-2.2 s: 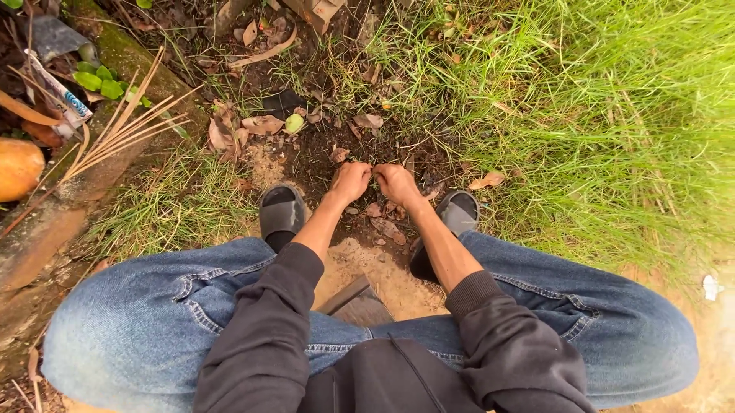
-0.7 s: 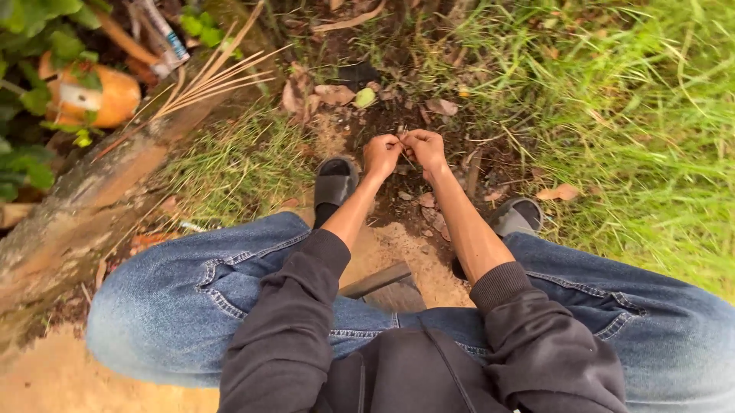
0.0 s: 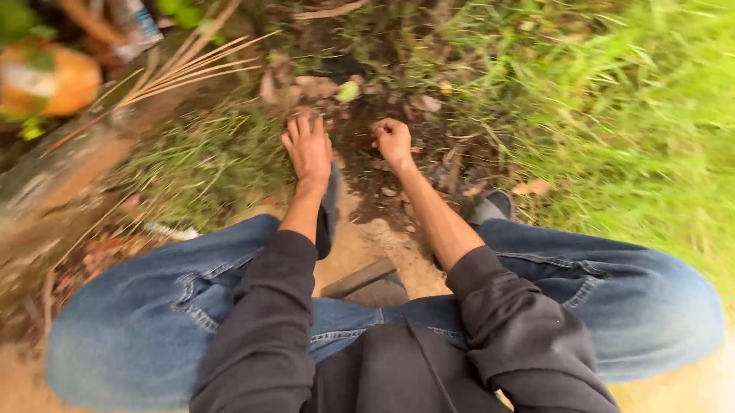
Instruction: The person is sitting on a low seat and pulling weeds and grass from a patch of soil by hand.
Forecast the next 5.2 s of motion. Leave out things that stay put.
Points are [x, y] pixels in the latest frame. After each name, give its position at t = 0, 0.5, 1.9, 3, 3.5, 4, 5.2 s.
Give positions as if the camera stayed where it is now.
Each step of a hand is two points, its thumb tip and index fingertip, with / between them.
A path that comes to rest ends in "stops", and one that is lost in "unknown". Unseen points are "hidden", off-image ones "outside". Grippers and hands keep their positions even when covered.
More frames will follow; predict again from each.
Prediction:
thin green grass sprig: hidden hidden [379, 140] [381, 154] [388, 152] [390, 153] [397, 140]
left hand: [323, 134]/[319, 124] [389, 148]/[391, 147] [368, 125]/[371, 126] [379, 145]/[381, 146] [385, 151]/[387, 152] [387, 153]/[390, 157] [391, 146]/[392, 137]
right hand: [378, 127]/[373, 126] [470, 155]/[467, 156] [383, 151]/[380, 154] [383, 161]/[378, 160] [394, 152]/[389, 147] [394, 155]/[390, 153] [396, 141]/[395, 137]

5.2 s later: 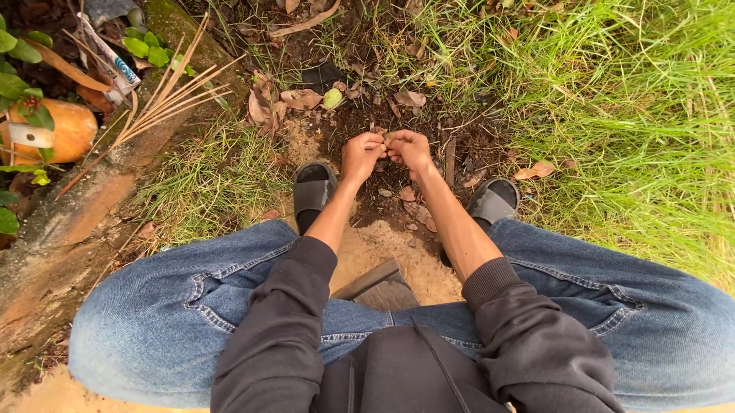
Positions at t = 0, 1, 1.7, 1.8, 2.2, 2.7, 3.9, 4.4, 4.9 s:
thin green grass sprig: [387, 141] [296, 134] hidden hidden hidden hidden hidden hidden hidden
long green grass tuft: hidden hidden [419, 74] [419, 74] [407, 75] [436, 105] [352, 105] [390, 127] [372, 99]
left hand: [382, 148]/[382, 139] [327, 136]/[328, 130] [384, 132]/[392, 128] [383, 133]/[391, 130] [379, 135]/[387, 132] [391, 136]/[398, 134] [359, 123]/[362, 121] [377, 146]/[379, 148] [373, 125]/[378, 125]
right hand: [386, 142]/[385, 138] [408, 122]/[403, 119] [438, 84]/[440, 77] [436, 88]/[436, 80] [430, 91]/[428, 90] [430, 124]/[418, 131] [367, 142]/[365, 149] [387, 139]/[393, 139] [394, 106]/[391, 105]

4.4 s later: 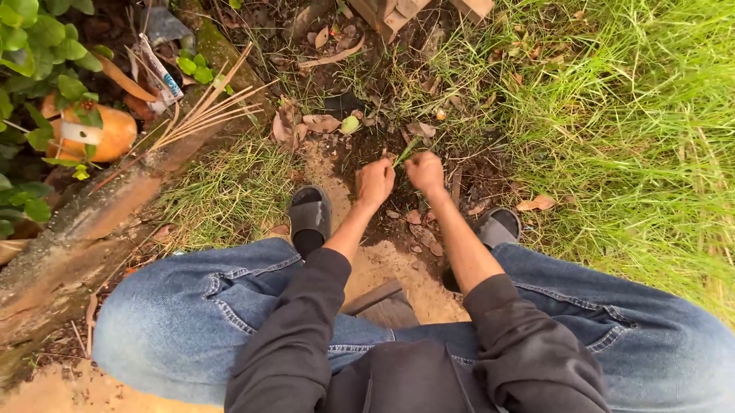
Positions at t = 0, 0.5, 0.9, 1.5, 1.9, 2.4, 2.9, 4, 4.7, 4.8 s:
long green grass tuft: [405, 154] [393, 127] [396, 138] [405, 151] [394, 160] [389, 172] hidden [316, 145] hidden hidden
left hand: [393, 171]/[394, 172] [392, 150]/[395, 151] [395, 155]/[398, 158] [399, 163]/[402, 162] [384, 171]/[386, 178] [384, 180]/[387, 185] [391, 194]/[393, 196] [319, 153]/[324, 155] [335, 145]/[332, 137] [364, 146]/[366, 146]
right hand: [401, 165]/[407, 166] [412, 134]/[409, 134] [409, 142]/[408, 141] [411, 145]/[408, 144] [426, 145]/[421, 128] [391, 177]/[390, 176] [406, 177]/[405, 178] [333, 146]/[330, 141] [372, 152]/[369, 154] [388, 151]/[385, 156]

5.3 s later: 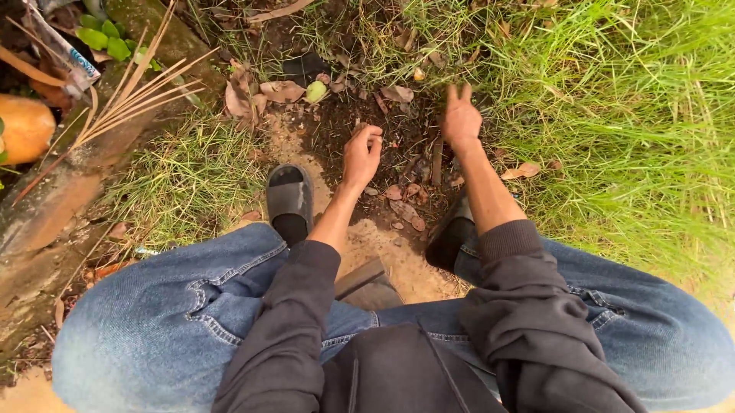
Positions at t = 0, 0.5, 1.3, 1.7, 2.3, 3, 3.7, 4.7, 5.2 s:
small grass clump: hidden [466, 97] [379, 92] [313, 116] hidden hidden hidden hidden hidden
left hand: [379, 139]/[383, 132] [385, 136]/[391, 129] [371, 127]/[377, 124] [301, 131]/[309, 130] [298, 123]/[292, 120] [380, 132]/[381, 126] [391, 133]/[394, 126] [236, 146]/[233, 139] [345, 128]/[347, 119]
right hand: [453, 118]/[448, 90] [449, 115]/[445, 113] [377, 93]/[377, 108] [318, 121]/[326, 129] [309, 114]/[304, 115] [432, 115]/[422, 88] [430, 109]/[427, 109] [224, 120]/[219, 119] [392, 103]/[372, 92]

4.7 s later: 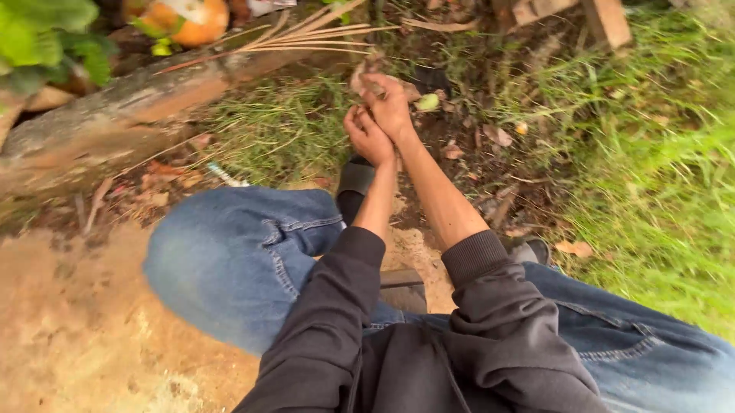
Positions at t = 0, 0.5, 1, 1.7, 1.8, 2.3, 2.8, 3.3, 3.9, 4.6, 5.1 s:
left hand: [362, 114]/[358, 107] [451, 142]/[456, 136] [478, 146]/[484, 141] [468, 147]/[471, 145] [459, 141]/[460, 141] [340, 96]/[340, 90] [399, 111]/[403, 108] [472, 146]/[476, 134] [475, 128]/[477, 142] [466, 154]/[471, 156] [372, 116]/[365, 114]
right hand: [363, 89]/[360, 85] [495, 140]/[481, 124] [509, 133]/[513, 143] [482, 137]/[473, 140] [472, 130]/[462, 134] [334, 72]/[332, 85] [407, 92]/[402, 90] [483, 151]/[479, 147] [478, 134]/[471, 134] [463, 139]/[457, 136] [358, 104]/[353, 99]

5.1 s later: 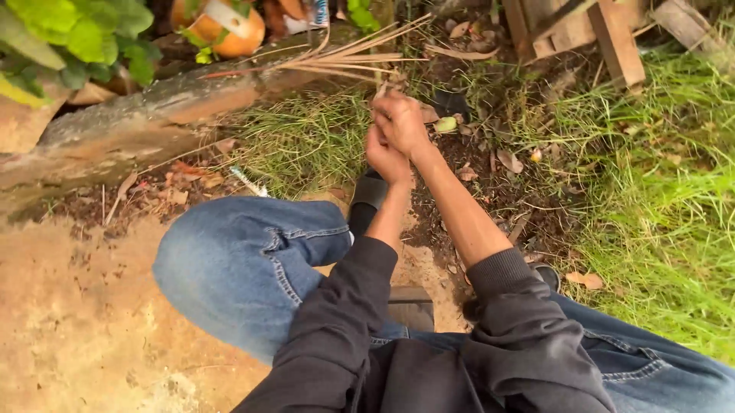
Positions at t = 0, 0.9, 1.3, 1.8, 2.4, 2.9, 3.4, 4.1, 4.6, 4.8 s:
left hand: [390, 128]/[383, 126] [493, 181]/[491, 182] [524, 168]/[513, 178] [510, 158]/[506, 166] [496, 166]/[496, 168] [489, 166]/[488, 167] [398, 137]/[396, 132] [456, 155]/[455, 160] [494, 213]/[495, 210] [486, 221]/[490, 212]
right hand: [378, 116]/[373, 110] [511, 195]/[508, 196] [560, 202]/[560, 200] [526, 172]/[531, 176] [526, 178]/[522, 176] [507, 155]/[504, 156] [406, 131]/[403, 128] [461, 160]/[458, 167] [534, 233]/[526, 232] [534, 247]/[527, 245]

